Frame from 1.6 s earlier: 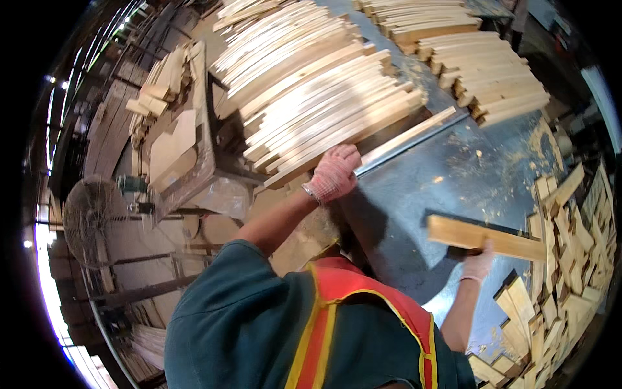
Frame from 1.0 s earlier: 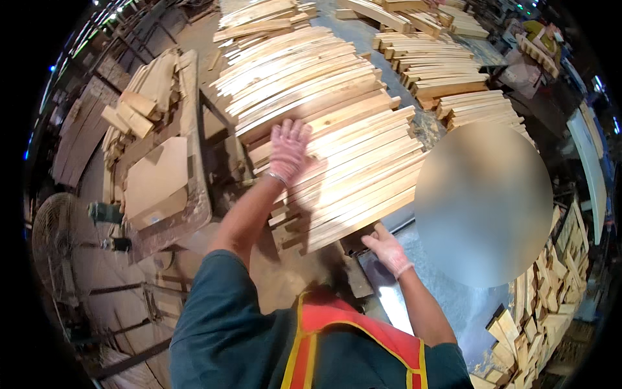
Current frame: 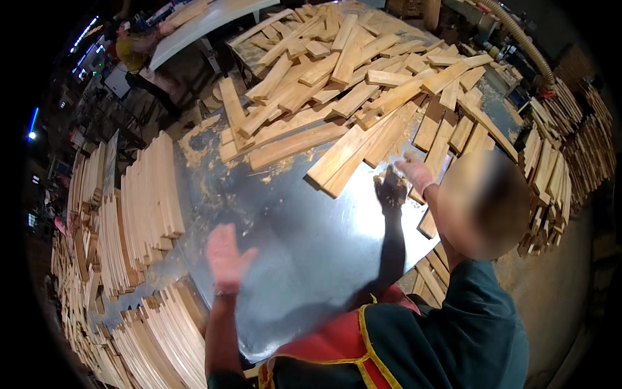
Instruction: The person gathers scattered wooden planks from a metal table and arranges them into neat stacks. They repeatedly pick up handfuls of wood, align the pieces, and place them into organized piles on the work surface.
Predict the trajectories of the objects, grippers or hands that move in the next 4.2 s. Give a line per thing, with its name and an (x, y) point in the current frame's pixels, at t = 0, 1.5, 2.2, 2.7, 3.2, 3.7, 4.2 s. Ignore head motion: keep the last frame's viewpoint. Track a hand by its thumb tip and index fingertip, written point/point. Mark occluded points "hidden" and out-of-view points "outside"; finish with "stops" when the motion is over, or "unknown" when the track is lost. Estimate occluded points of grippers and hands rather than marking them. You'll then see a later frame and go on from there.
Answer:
wide wooden plank: (340, 153) (209, 332) hidden hidden hidden hidden hidden
orange-toned wooden plank: (296, 146) (296, 146) (296, 146) (296, 146) (334, 189) (360, 177) (360, 177)
long pale wooden plank: hidden hidden (284, 43) (284, 43) (284, 43) (284, 43) (248, 119)
light wooden plank: hidden hidden hidden hidden (286, 207) (330, 249) (330, 249)
left hand: (251, 254)/(228, 227) (236, 331)/(209, 325) (261, 85)/(245, 89) (287, 98)/(276, 104) (329, 244)/(318, 242) (365, 272)/(362, 260) (216, 160)/(205, 143)
right hand: (394, 162)/(401, 155) (341, 203)/(341, 203) (306, 104)/(304, 110) (303, 132)/(305, 125) (390, 270)/(381, 260) (441, 204)/(437, 182) (289, 108)/(297, 108)

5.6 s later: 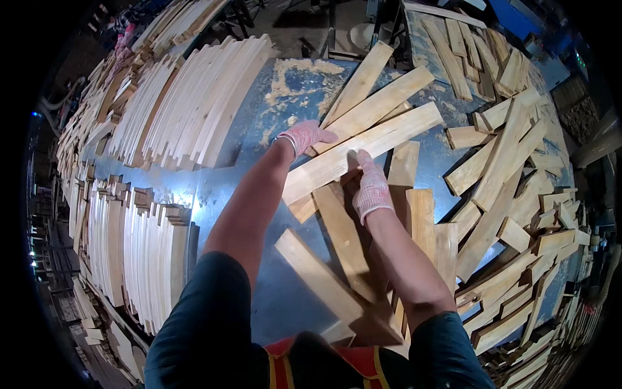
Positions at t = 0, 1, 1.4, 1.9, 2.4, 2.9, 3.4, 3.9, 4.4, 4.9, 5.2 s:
long pale wooden plank: (364, 153) (182, 267) (181, 282) (181, 282) hidden hidden hidden hidden hidden hidden hidden
yellowish wooden plank: (374, 109) (186, 254) hidden hidden hidden hidden hidden hidden hidden hidden hidden
tan wooden plank: (345, 243) (345, 243) (345, 243) (252, 249) (187, 292) (179, 267) hidden hidden hidden hidden hidden
golden wooden plank: hidden (338, 333) (337, 315) (309, 306) (265, 287) (223, 287) (209, 304) (542, 298) hidden hidden hidden
long beige wooden plank: hidden hidden hidden hidden hidden hidden (436, 313) (436, 313) (436, 313) (476, 281) (477, 289)
honey-colored wooden plank: hidden hidden hidden hidden (346, 298) (346, 298) (346, 298) (347, 283) (366, 313) (416, 292) (430, 292)
left hand: (337, 136)/(320, 124) (196, 326)/(177, 306) (224, 301)/(208, 278) (242, 286)/(228, 260) (247, 349)/(237, 325) (188, 323)/(183, 306) (221, 326)/(209, 295) (331, 306)/(334, 288) (357, 339)/(369, 312) (397, 302)/(383, 273) (407, 326)/(407, 297)
right hand: (361, 154)/(361, 157) (193, 306)/(202, 293) (346, 331)/(360, 305) (327, 350)/(336, 321) (254, 298)/(272, 277) (222, 304)/(237, 300) (236, 348)/(227, 328) (342, 342)/(372, 312) (356, 361)/(380, 334) (421, 356)/(456, 339) (442, 361)/(464, 347)

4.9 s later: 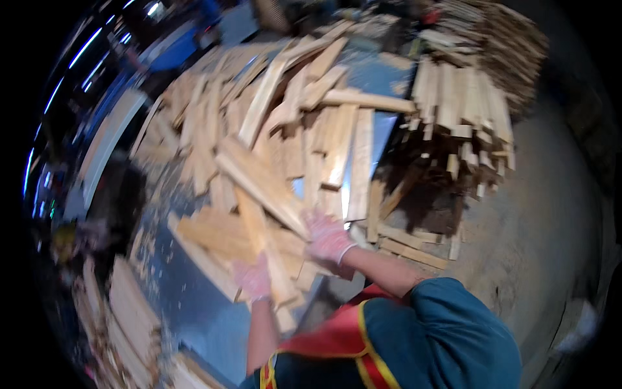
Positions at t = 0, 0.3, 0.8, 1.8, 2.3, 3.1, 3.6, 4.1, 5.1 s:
long beige wooden plank: (267, 185) (288, 180) (480, 97) hidden hidden hidden hidden hidden hidden
honey-colored wooden plank: (262, 238) (255, 229) (255, 218) (222, 354) (198, 369) hidden hidden hidden hidden
light wooden plank: hidden hidden hidden outside outside (119, 285) (165, 388) outside hidden
long pale wooden plank: hidden hidden hidden (181, 298) (181, 298) (268, 209) (255, 243) (218, 344) (199, 373)
beige wooden plank: hidden hidden hidden hidden hidden (244, 237) (244, 237) (244, 237) (226, 280)
left hand: (260, 257)/(234, 259) (285, 254)/(250, 248) (280, 257)/(251, 248) (262, 372)/(251, 372) (224, 379)/(213, 383) (216, 312)/(224, 300) (262, 384)/(247, 380) outside (255, 316)/(254, 305)
right hand: (305, 250)/(308, 212) (342, 226)/(341, 199) (469, 122)/(479, 117) unknown

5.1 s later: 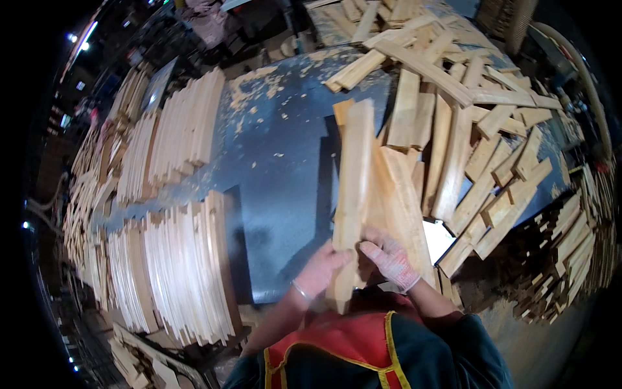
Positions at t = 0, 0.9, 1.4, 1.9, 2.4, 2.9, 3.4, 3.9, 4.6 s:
orange-toned wooden plank: (379, 190) (379, 190) (365, 201) (322, 233) (232, 262) hidden hidden hidden hidden
beige wooden plank: (352, 199) (225, 253) (230, 269) hidden hidden hidden hidden hidden hidden
long grained wooden plank: (423, 70) (423, 70) (423, 70) (341, 141) (267, 268) (225, 261) (241, 275) hidden hidden
light wooden plank: hidden hidden (345, 199) (345, 199) (345, 199) (345, 199) (351, 193) (287, 262) (236, 253)
knotted pale wooden plank: hidden hidden hidden hidden hidden (441, 152) (397, 202) (313, 253) (246, 244)
left hand: (345, 254)/(347, 241) (249, 297)/(226, 286) (318, 276)/(315, 259) (322, 283)/(322, 268) (265, 314)/(246, 302) (280, 308)/(259, 288) (362, 277)/(345, 245) (296, 289)/(299, 269) (278, 302)/(256, 283)
right hand: (369, 243)/(377, 217) (250, 284)/(251, 266) (381, 244)/(381, 223) (375, 127)/(375, 128) (273, 229)/(279, 231) (423, 196)/(443, 178) (404, 243)/(398, 211) (312, 278)/(312, 273) (352, 254)/(357, 218)

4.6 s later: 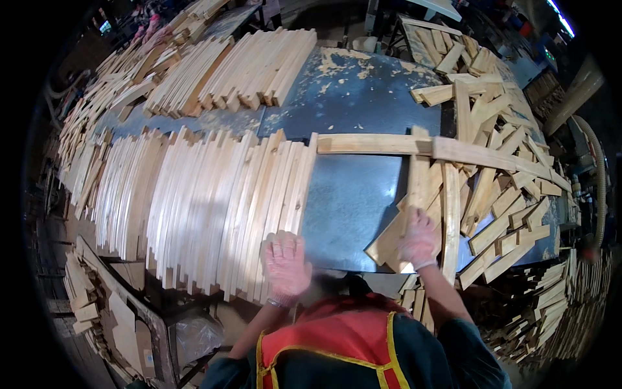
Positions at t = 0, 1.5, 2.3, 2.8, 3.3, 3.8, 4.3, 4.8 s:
yellowish wooden plank: (416, 194) (299, 219) (303, 225) hidden hidden hidden hidden hidden
pale wooden plank: (377, 144) (311, 214) (312, 223) hidden hidden hidden hidden hidden
tan wooden plank: hidden hidden (243, 223) (235, 195) (170, 200) (141, 204) (147, 213) (147, 213)
long pale wooden plank: hidden hidden (456, 228) (442, 213) (335, 220) (338, 229) (331, 229) (321, 230)
knotted wooden plank: hidden hidden hidden hidden hidden (319, 225) (314, 221) (290, 221)
left hand: (313, 266)/(300, 239) (303, 290)/(293, 276) (213, 291)/(231, 284) (239, 280)/(241, 259) (184, 264)/(181, 246) (136, 253)/(125, 244) (294, 294)/(306, 296) (288, 299)/(294, 286)
right hand: (397, 240)/(413, 210) (316, 238)/(328, 229) (457, 209)/(480, 197) (443, 217)/(438, 211) (326, 236)/(336, 220) (319, 247)/(339, 226) (316, 246)/(326, 234) (311, 252)/(322, 227)

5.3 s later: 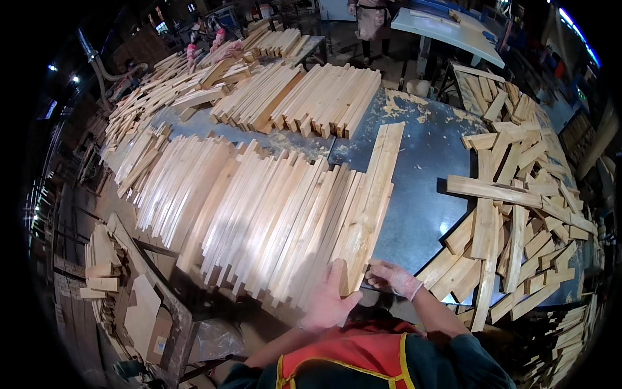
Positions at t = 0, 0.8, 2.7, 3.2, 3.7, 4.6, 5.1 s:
light wooden plank: (496, 192) (422, 199) (395, 229) (382, 230) (526, 132) hidden hidden
beige wooden plank: hidden hidden (458, 225) (345, 240) (385, 249) hidden hidden
long pale wooden plank: hidden hidden (515, 232) (515, 232) (515, 232) (483, 225) (391, 252)
left hand: (357, 295)/(338, 261) (384, 308)/(370, 283) (380, 294)/(374, 288) (361, 299)/(362, 286) (424, 297)/(422, 275) (410, 322)/(403, 300) (376, 316)/(359, 291)
right hand: (370, 269)/(366, 263) (434, 229)/(440, 210) (471, 247)/(469, 228) (367, 267)/(360, 267) (513, 159)/(511, 155) (477, 219)/(486, 194) (389, 265)/(389, 264)

